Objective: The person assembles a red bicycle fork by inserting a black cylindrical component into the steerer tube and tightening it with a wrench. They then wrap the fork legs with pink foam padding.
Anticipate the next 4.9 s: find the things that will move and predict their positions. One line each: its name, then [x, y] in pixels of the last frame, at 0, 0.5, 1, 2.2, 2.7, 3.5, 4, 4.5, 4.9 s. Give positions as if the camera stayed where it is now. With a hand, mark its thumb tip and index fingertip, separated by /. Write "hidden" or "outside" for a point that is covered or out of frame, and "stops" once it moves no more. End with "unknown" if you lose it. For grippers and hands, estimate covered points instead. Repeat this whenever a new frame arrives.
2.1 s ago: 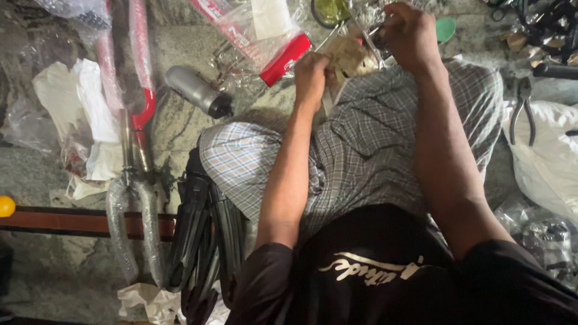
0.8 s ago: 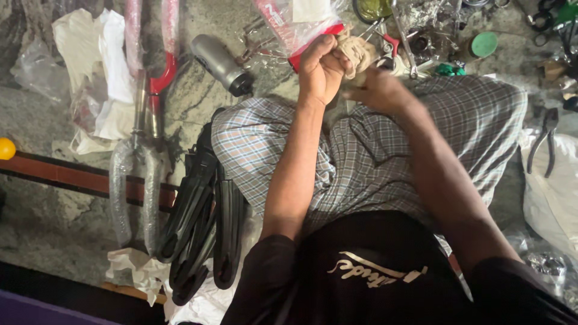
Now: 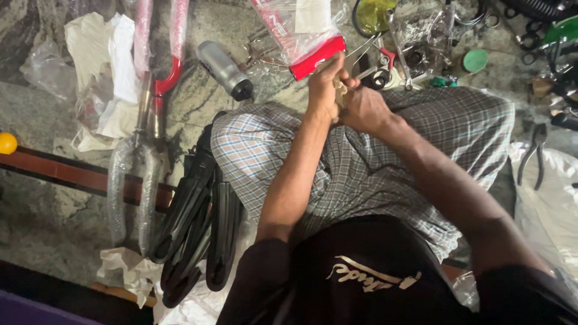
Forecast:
beige cloth rag: [341, 92] [337, 79] [359, 97] [375, 93] stops
red bicycle fork: [159, 85] [159, 85] [166, 72] [166, 78] [177, 68] [293, 62] [481, 7] [403, 5] outside
red plastic-wrapped bicycle frame: [305, 34] [305, 34] [305, 34] [305, 34] [305, 34] [305, 34] [305, 34] [305, 34] outside
left hand: [339, 58]/[342, 58] [334, 73]/[327, 63] [166, 71]/[161, 67] [166, 89]/[157, 82] [196, 91]/[195, 87] [286, 107]/[273, 103] outside [394, 15]/outside [302, 57]/[307, 61]
right hand: [342, 108]/[347, 92] [351, 94]/[351, 84] [362, 95]/[359, 83] [362, 82]/[363, 76] [351, 77]/[351, 69] [347, 1]/outside outside outside [424, 4]/[439, 3]

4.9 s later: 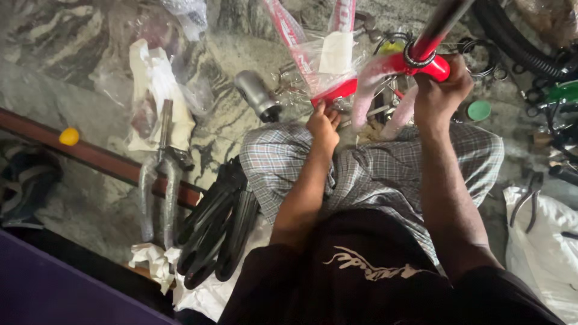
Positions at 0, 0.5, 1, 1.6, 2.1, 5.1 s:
red bicycle fork: [414, 65] [417, 65] [407, 25] [404, 48] [391, 55] [347, 28]
red plastic-wrapped bicycle frame: [323, 59] [328, 50] [281, 43] [235, 61] [240, 64] outside
left hand: [322, 105]/[325, 108] [324, 92]/[326, 92] [273, 77]/[274, 72] [213, 73]/[219, 66] [221, 78]/[229, 73] outside
right hand: [416, 71]/[428, 72] [420, 73]/[431, 67] [423, 40]/[431, 20] [449, 40]/[449, 43] [435, 41]/[435, 47] [352, 57]/[360, 53]

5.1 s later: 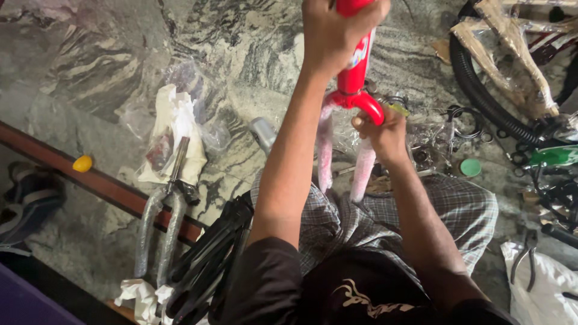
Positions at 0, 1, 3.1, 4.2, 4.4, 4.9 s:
red bicycle fork: [350, 99] [355, 121] [355, 128] [343, 137] [341, 134] [343, 138]
red plastic-wrapped bicycle frame: [356, 50] [347, 94] [346, 101] [345, 78] [342, 63] [346, 61]
metal bearing ring: hidden hidden [430, 161] [377, 73] [359, 42] [362, 70]
left hand: [374, 17]/[361, 14] [355, 64]/[336, 55] [353, 72]/[335, 68] [382, 85]/[360, 40] [380, 88]/[342, 19] [388, 94]/[360, 40]
right hand: [355, 122]/[362, 119] [454, 131]/[446, 131] [446, 156]/[432, 154] [406, 46]/[415, 53] [365, 26]/[367, 29] [404, 23]/[396, 27]

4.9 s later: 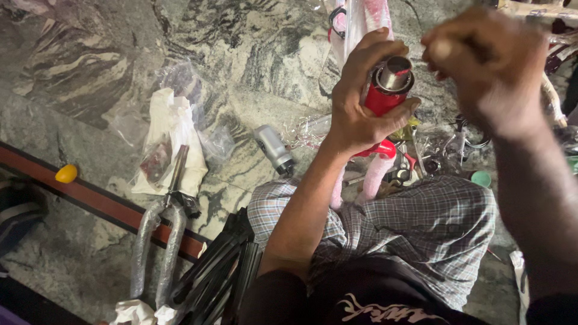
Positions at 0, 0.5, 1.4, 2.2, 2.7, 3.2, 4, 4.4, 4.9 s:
red bicycle fork: [372, 148] [389, 134] [376, 134] [370, 155] stops
red plastic-wrapped bicycle frame: [377, 72] [382, 92] [370, 60] [372, 70] [374, 71] [372, 69] [369, 66] stops
metal bearing ring: [393, 81] [381, 84] [377, 85] [386, 89] [391, 86] [388, 86] [395, 84] [384, 85] [382, 84]
left hand: [417, 105]/[395, 52] [409, 103]/[394, 58] [400, 105]/[385, 60] [405, 118]/[390, 65] [392, 123]/[389, 61] [393, 120]/[388, 60] [394, 113]/[385, 60] [395, 117]/[383, 61] [389, 120]/[384, 64]
right hand: [444, 37]/[434, 40] [491, 109]/[487, 102] [451, 122]/[457, 115] [432, 121]/[446, 101] [429, 119]/[402, 108] [417, 119]/[418, 80] [417, 122]/[376, 100] [413, 131]/[419, 75] [441, 51]/[449, 34]

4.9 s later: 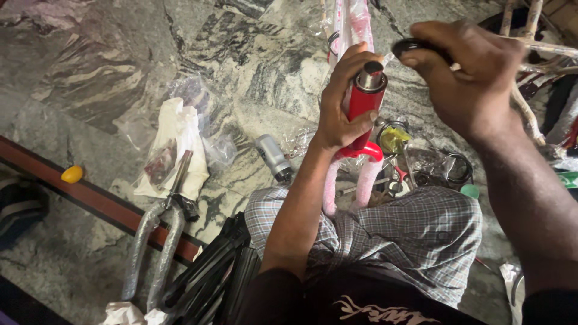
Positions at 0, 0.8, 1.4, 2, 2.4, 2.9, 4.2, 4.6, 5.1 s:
black threaded headset ring: [417, 51] [372, 59] [369, 57] [375, 55] stops
left hand: [376, 116]/[372, 67] [376, 111]/[367, 57] [375, 109]/[367, 58] [375, 111]/[368, 53] [377, 110]/[363, 53] [376, 111]/[367, 52] stops
right hand: [419, 49]/[424, 35] [389, 77]/[387, 60] [368, 71]/[364, 47] [370, 75]/[360, 59] [387, 72]/[364, 61] [383, 78]/[362, 62] [372, 77]/[376, 50] [380, 84]/[359, 63] [381, 71]/[362, 50]

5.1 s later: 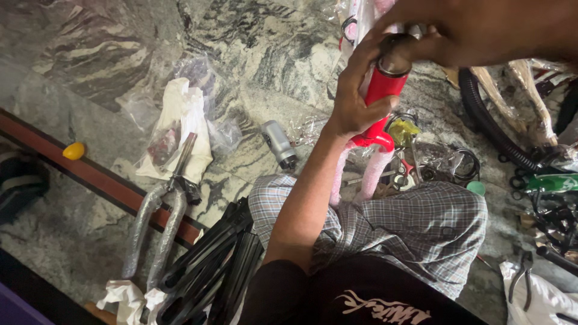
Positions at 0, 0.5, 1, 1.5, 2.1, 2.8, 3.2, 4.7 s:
black threaded headset ring: [396, 44] [392, 47] [384, 50] [391, 51] [384, 54] [397, 57] [395, 63] [389, 62]
left hand: [395, 102]/[390, 43] [389, 101]/[384, 43] [387, 99]/[379, 45] [388, 101]/[383, 45] [385, 100]/[378, 48] [366, 100]/[372, 61] unknown
right hand: [402, 60]/[383, 38] [394, 66]/[377, 43] [388, 63]/[377, 29] [385, 61]/[382, 26] [373, 59]/[374, 33] [365, 91]/[384, 42] [363, 102]/[381, 54] [359, 102]/[386, 50]

